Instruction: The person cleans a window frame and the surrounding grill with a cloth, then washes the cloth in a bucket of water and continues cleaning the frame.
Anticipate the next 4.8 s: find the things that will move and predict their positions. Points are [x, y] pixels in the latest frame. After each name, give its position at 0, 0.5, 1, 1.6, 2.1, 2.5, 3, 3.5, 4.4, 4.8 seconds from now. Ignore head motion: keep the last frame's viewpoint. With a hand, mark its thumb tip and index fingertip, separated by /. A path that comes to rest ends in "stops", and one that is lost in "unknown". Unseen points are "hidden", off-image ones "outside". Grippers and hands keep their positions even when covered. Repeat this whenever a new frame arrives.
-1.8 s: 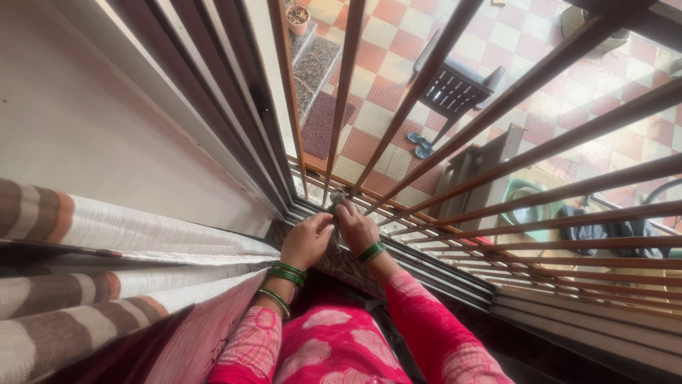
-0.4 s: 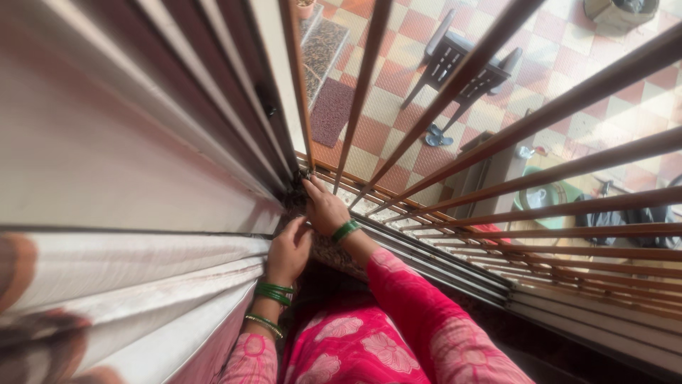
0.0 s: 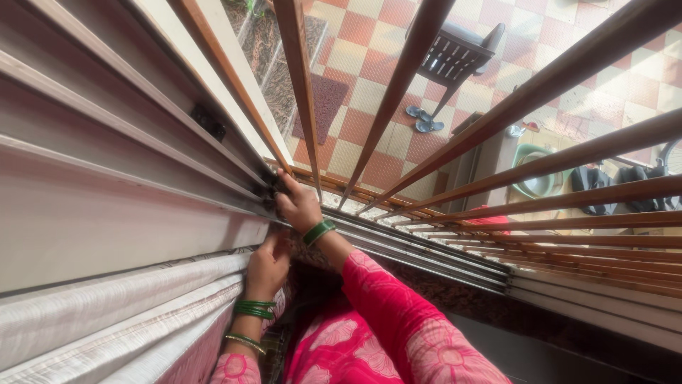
grey patterned cleaning cloth: [273, 193] [296, 217] [306, 187] [288, 192] stops
right hand: [284, 199]/[283, 174] [309, 223]/[307, 212] [306, 201]/[302, 180] [290, 220]/[287, 189] [289, 199]/[291, 188] [292, 186]/[294, 181] [295, 184]/[299, 187] [283, 209]/[291, 180] [292, 200]/[296, 184] [287, 202]/[291, 182]

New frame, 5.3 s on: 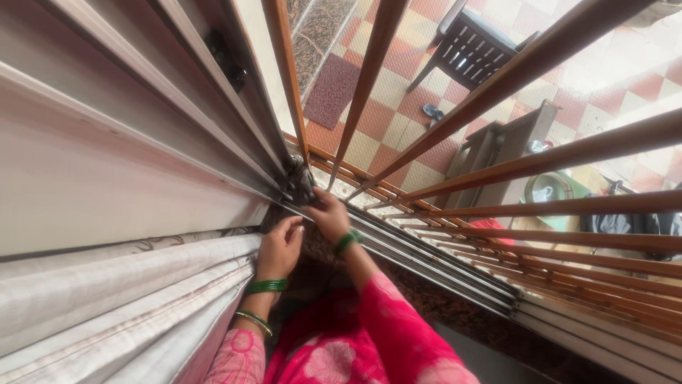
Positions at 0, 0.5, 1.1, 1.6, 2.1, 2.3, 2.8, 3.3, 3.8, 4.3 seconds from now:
grey patterned cleaning cloth: [300, 186] [361, 224] [352, 182] [355, 183] [357, 188] [344, 188] [355, 216] [363, 201] [385, 219] [380, 225]
left hand: [301, 228]/[300, 217] [307, 224]/[304, 212] [315, 224]/[313, 212] [321, 222]/[320, 211] [326, 219]/[327, 208] [329, 198]/[334, 196] [349, 201]/[343, 199] [372, 188]/[368, 194] [395, 211]/[391, 208] [392, 224]/[386, 222]
right hand: [304, 210]/[315, 187] [351, 248]/[359, 217] [337, 192]/[339, 185] [342, 193]/[343, 175] [338, 195]/[338, 189] [340, 207]/[341, 194] [361, 265]/[360, 257] [378, 274]/[376, 269] [393, 286]/[390, 279] [404, 290]/[400, 280]

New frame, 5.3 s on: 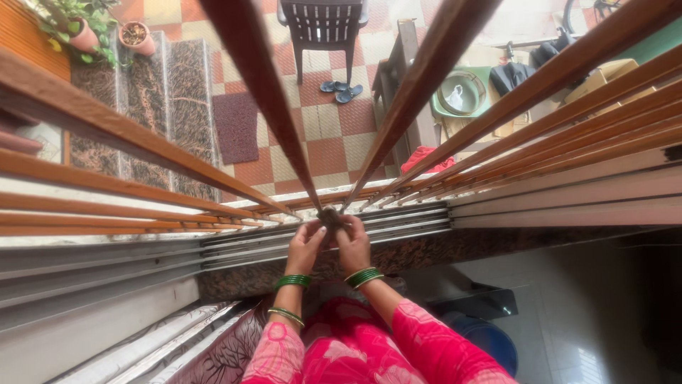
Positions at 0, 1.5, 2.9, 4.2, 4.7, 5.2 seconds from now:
grey patterned cleaning cloth: [330, 222] [359, 214] [411, 203] [456, 194] [433, 205] [466, 200]
left hand: [321, 231]/[320, 222] [329, 235]/[327, 229] [372, 237]/[370, 232] [383, 240]/[381, 235] [373, 247]/[373, 242] [381, 249]/[381, 242]
right hand: [341, 231]/[343, 221] [365, 222]/[369, 206] [414, 214]/[415, 196] [452, 203]/[469, 195] [435, 207]/[448, 203] [462, 203]/[479, 197]

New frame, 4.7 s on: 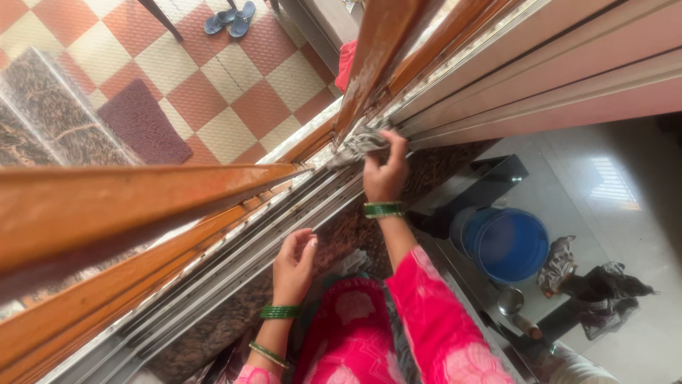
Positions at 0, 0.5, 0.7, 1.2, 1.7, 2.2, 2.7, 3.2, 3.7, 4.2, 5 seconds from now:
grey patterned cleaning cloth: [362, 144] [397, 122] [402, 85] [397, 122] [383, 163] [350, 210] [317, 255] [278, 342] [129, 381] [134, 325] [211, 283]
left hand: [313, 242]/[311, 232] [323, 240]/[321, 228] [323, 243]/[321, 232] [312, 265]/[307, 252] [284, 309]/[280, 293] [241, 356]/[236, 336] outside outside outside outside/[152, 381] outside/[165, 372]
right hand: [367, 144]/[381, 131] [395, 129]/[414, 108] [400, 103]/[419, 74] [414, 123]/[437, 94] [386, 156]/[407, 124] [348, 208]/[363, 179] [316, 262]/[321, 233] [274, 337]/[270, 308] [139, 378]/[127, 358] [152, 351]/[130, 338] [214, 299]/[209, 294]

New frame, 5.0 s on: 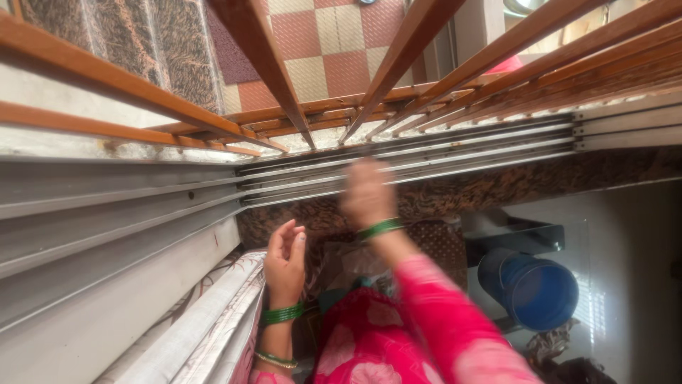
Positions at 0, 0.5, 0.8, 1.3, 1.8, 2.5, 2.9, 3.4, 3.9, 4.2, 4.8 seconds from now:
grey patterned cleaning cloth: [362, 171] [440, 159] [458, 147] [324, 171] [529, 138] [528, 136] [553, 132] [506, 150] [463, 155] [416, 192] [251, 225]
left hand: [301, 237]/[294, 223] [292, 237]/[286, 224] [288, 241]/[282, 227] [306, 227]/[299, 214] [426, 193]/[392, 145] [407, 189]/[383, 145] [407, 188]/[385, 145] [403, 190]/[382, 146] [407, 189]/[385, 143] [381, 213]/[373, 184] [252, 262]/[248, 247]
right hand: [356, 186]/[354, 179] [437, 169]/[437, 168] [456, 159]/[454, 150] [329, 187]/[320, 167] [540, 139]/[537, 134] [528, 144]/[529, 133] [549, 142]/[538, 138] [508, 157]/[503, 148] [465, 172]/[467, 154] [427, 204]/[425, 186] [258, 248]/[246, 230]

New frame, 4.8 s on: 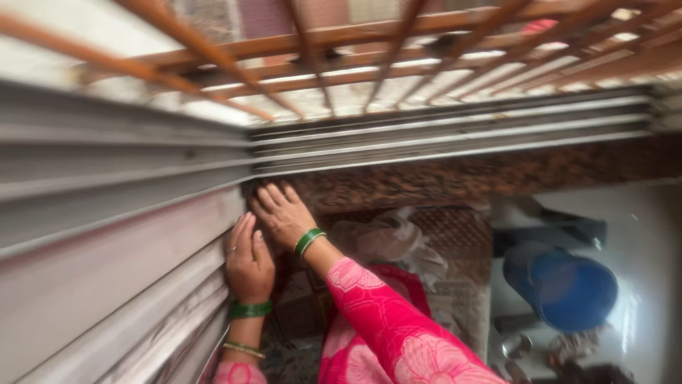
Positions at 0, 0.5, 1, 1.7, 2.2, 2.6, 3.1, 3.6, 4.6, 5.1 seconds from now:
grey patterned cleaning cloth: [259, 194] [536, 162] [417, 175] [649, 157] [577, 154] outside [648, 151] [397, 174] [597, 168] [655, 307]
left hand: [255, 233]/[252, 217] [355, 201]/[353, 185] [408, 195]/[407, 178] [490, 199]/[486, 165] [600, 223]/[615, 180] [587, 203]/[604, 159] [601, 207]/[612, 156] [503, 229]/[502, 193] [481, 239]/[483, 220] [582, 364]/[595, 340]
right hand: [266, 220]/[254, 200] [533, 174]/[538, 181] [414, 197]/[420, 181] [631, 164]/[642, 149] [561, 164]/[577, 154] [674, 162]/outside [621, 158]/[644, 142] [414, 178]/[418, 162] [598, 184]/[599, 175] outside/[674, 294]

